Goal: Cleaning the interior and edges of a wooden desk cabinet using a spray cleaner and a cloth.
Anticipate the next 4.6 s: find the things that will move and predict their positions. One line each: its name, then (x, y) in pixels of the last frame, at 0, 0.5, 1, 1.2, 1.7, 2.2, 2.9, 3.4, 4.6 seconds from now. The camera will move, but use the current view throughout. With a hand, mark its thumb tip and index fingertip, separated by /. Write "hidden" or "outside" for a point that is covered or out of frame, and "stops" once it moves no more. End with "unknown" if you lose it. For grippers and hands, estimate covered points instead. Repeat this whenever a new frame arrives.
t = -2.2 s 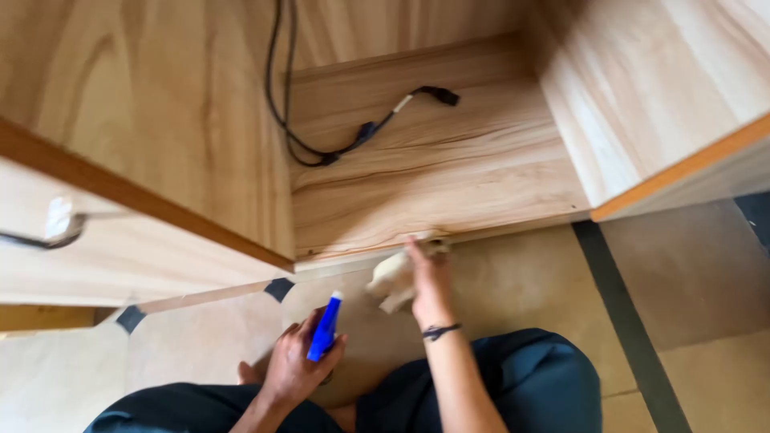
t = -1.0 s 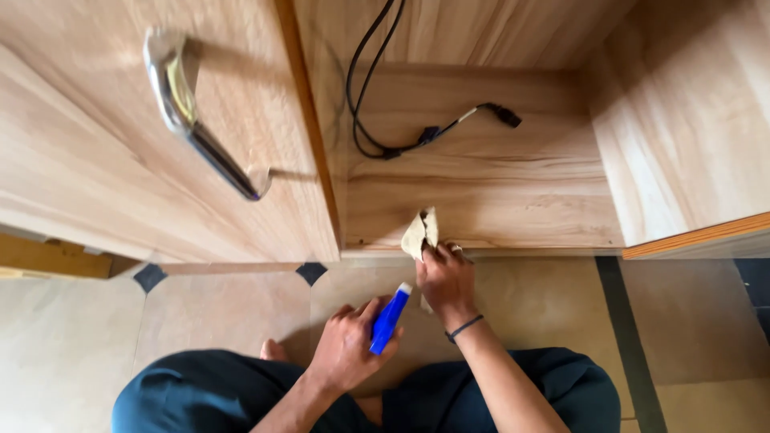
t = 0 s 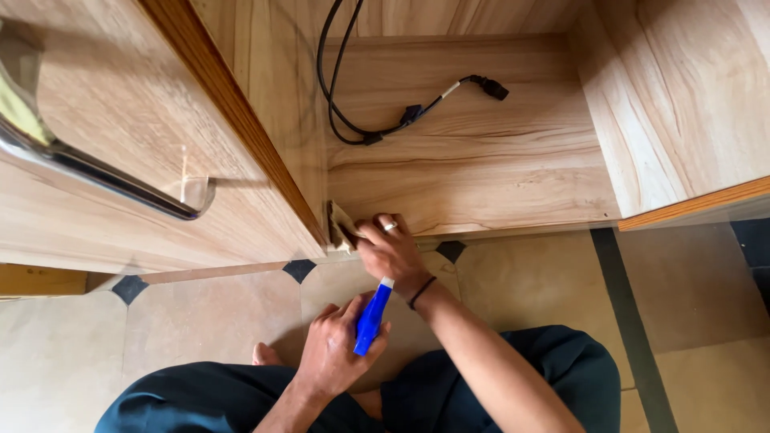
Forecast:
spray bottle with blue nozzle: (372, 319) (373, 319) (371, 322) (376, 320) (376, 304) (362, 298) (361, 300) (350, 300) (335, 298)
cream cleaning cloth: (342, 227) (448, 262) (409, 335) (402, 336) (392, 312) (341, 219) (409, 231) (347, 221) (510, 211)
left hand: (386, 326)/(375, 298) (384, 331)/(375, 298) (386, 342)/(375, 320) (382, 342)/(373, 325) (384, 324)/(370, 310) (366, 303)/(352, 296) (369, 306)/(354, 289) (361, 296)/(346, 269) (340, 338)/(294, 322)
right hand: (365, 250)/(367, 250) (473, 241)/(466, 238) (420, 295)/(407, 304) (415, 282)/(398, 287) (399, 269)/(383, 271) (349, 249)/(347, 238) (351, 211)/(342, 203) (361, 244)/(354, 235) (520, 219)/(511, 212)

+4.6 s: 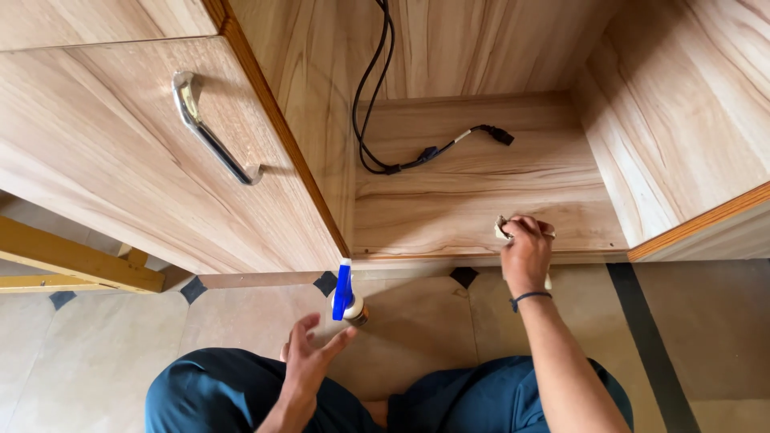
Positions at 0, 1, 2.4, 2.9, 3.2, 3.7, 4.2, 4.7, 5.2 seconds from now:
cream cleaning cloth: (505, 230) (433, 214) (449, 252) (437, 213) (437, 236) (452, 240) (447, 226) (459, 250) (419, 223)
left hand: (351, 333)/(314, 317) (467, 410)/(469, 403) (471, 409)/(469, 405) unknown
right hand: (516, 237)/(505, 229) (376, 197)/(363, 186) (414, 250)/(394, 238) (391, 176)/(380, 175) (383, 205)/(369, 194) (451, 205)/(438, 194) (435, 178)/(429, 168) (455, 227)/(440, 219) (405, 165)/(397, 163)

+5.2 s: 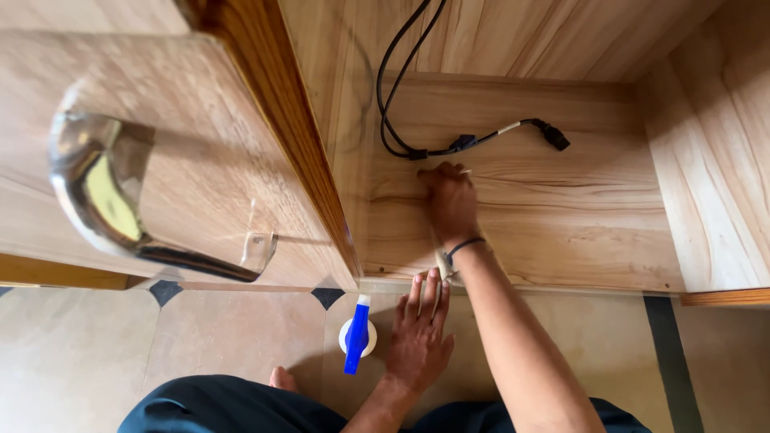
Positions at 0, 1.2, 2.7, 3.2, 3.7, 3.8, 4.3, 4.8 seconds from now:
cream cleaning cloth: (444, 255) (471, 254) (465, 236) (454, 258) (480, 232) (481, 233) (489, 272) (499, 241)
left hand: (453, 338)/(442, 281) (447, 324)/(440, 283) (443, 324)/(441, 282) (442, 333)/(441, 309) (442, 325)/(443, 282) (443, 326)/(443, 284) (439, 333)/(438, 295) (440, 324)/(442, 282)
right hand: (433, 181)/(423, 176) (411, 195)/(394, 185) (397, 184)/(389, 179) (396, 273)/(384, 275) (417, 186)/(404, 176) (416, 188)/(406, 182) (422, 266)/(406, 266) (429, 190)/(418, 188)

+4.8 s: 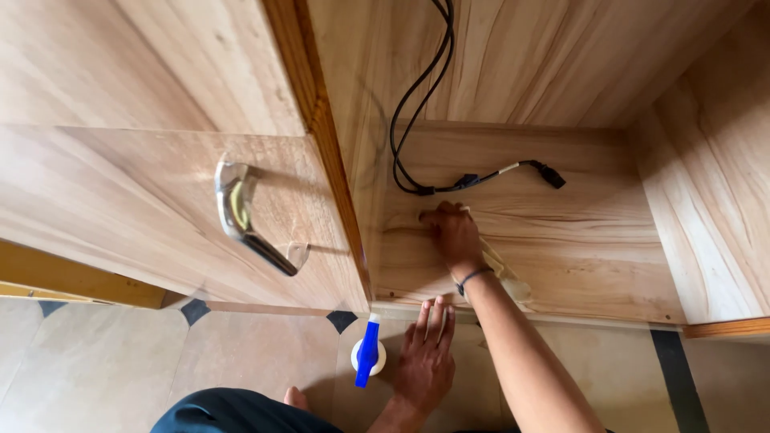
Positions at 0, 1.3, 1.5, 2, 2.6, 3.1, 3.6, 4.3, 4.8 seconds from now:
spray bottle with blue nozzle: (368, 355) (368, 355) (368, 355) (368, 355) (424, 399) (433, 409) (406, 388) (414, 367) (416, 362)
cream cleaning cloth: (500, 269) (481, 304) (483, 305) (458, 410) (460, 373) (459, 372) (447, 377) (498, 302) (488, 236)
left hand: (445, 349)/(447, 308) (447, 356)/(435, 309) (451, 379)/(446, 336) (375, 371)/(329, 348) (451, 420)/(434, 349) outside/(445, 377) (432, 419)/(414, 366) (433, 381)/(411, 348) (427, 366)/(411, 349)
right hand: (435, 221)/(424, 219) (462, 256)/(460, 248) (470, 319)/(459, 312) (473, 363)/(467, 347) (470, 346)/(466, 329) (467, 340)/(456, 330) (449, 344)/(440, 333) (499, 322)/(495, 303) (486, 240)/(481, 235)

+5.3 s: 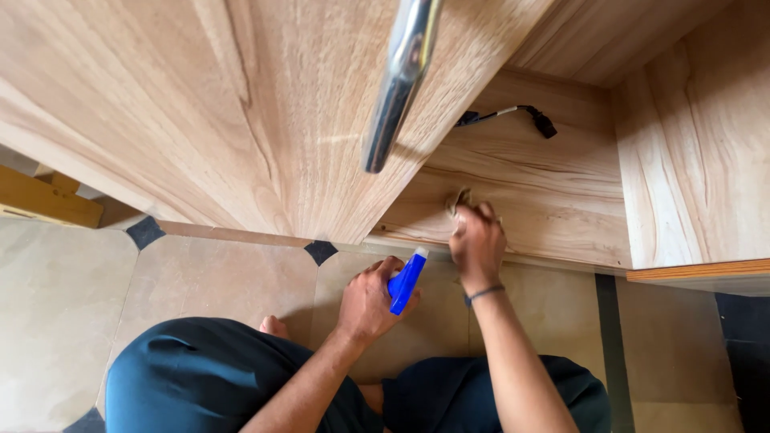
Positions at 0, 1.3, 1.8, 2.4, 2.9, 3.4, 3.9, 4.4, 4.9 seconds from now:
spray bottle with blue nozzle: (404, 284) (404, 288) (401, 282) (398, 284) (398, 288) (395, 288) (393, 287) (407, 289) (430, 322)
cream cleaning cloth: (462, 204) (398, 236) (411, 235) (471, 228) (505, 229) (398, 189) (459, 227) (469, 247) (452, 334)
left hand: (415, 292)/(402, 269) (399, 293)/(388, 283) (397, 287)/(386, 281) (399, 305)/(389, 280) (395, 296)/(382, 285) (397, 292)/(382, 284) (395, 312)/(386, 279) (406, 309)/(404, 276) (435, 352)/(434, 283)
right hand: (463, 228)/(456, 207) (406, 247)/(399, 229) (387, 174)/(392, 163) (478, 163)/(479, 146) (499, 245)/(497, 228) (392, 209)/(390, 205) (473, 165)/(477, 152) (470, 268)/(465, 248) (472, 285)/(461, 274)

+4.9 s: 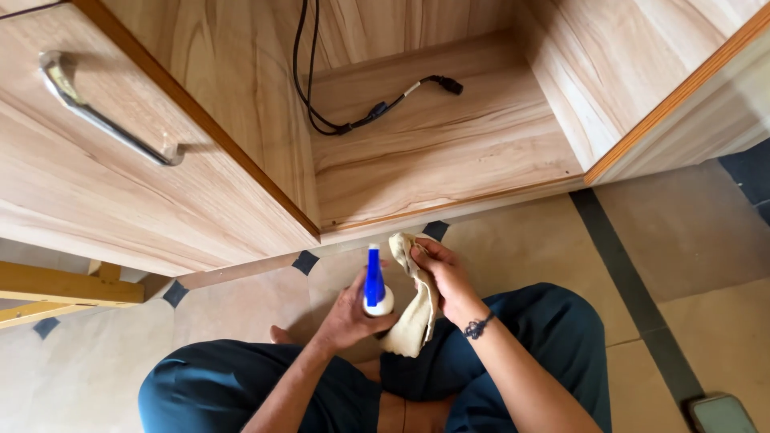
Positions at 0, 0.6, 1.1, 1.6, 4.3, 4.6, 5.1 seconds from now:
spray bottle with blue nozzle: (375, 291) (386, 296) (372, 277) (367, 271) (367, 277) stops
cream cleaning cloth: (413, 298) (408, 275) (467, 233) (517, 206) (505, 207) (451, 200) (459, 187)
left hand: (393, 316)/(379, 259) (403, 308)/(400, 277) (400, 297)/(382, 260) (396, 287)/(383, 267) (443, 293)/(497, 258) (460, 243)/(440, 214) (459, 250)/(439, 210)
right hand: (415, 250)/(406, 244) (408, 242)/(396, 240) (469, 207)/(466, 192) (519, 203)/(527, 173) (509, 185)/(513, 165) (460, 199)/(454, 186) (461, 196)/(460, 187)

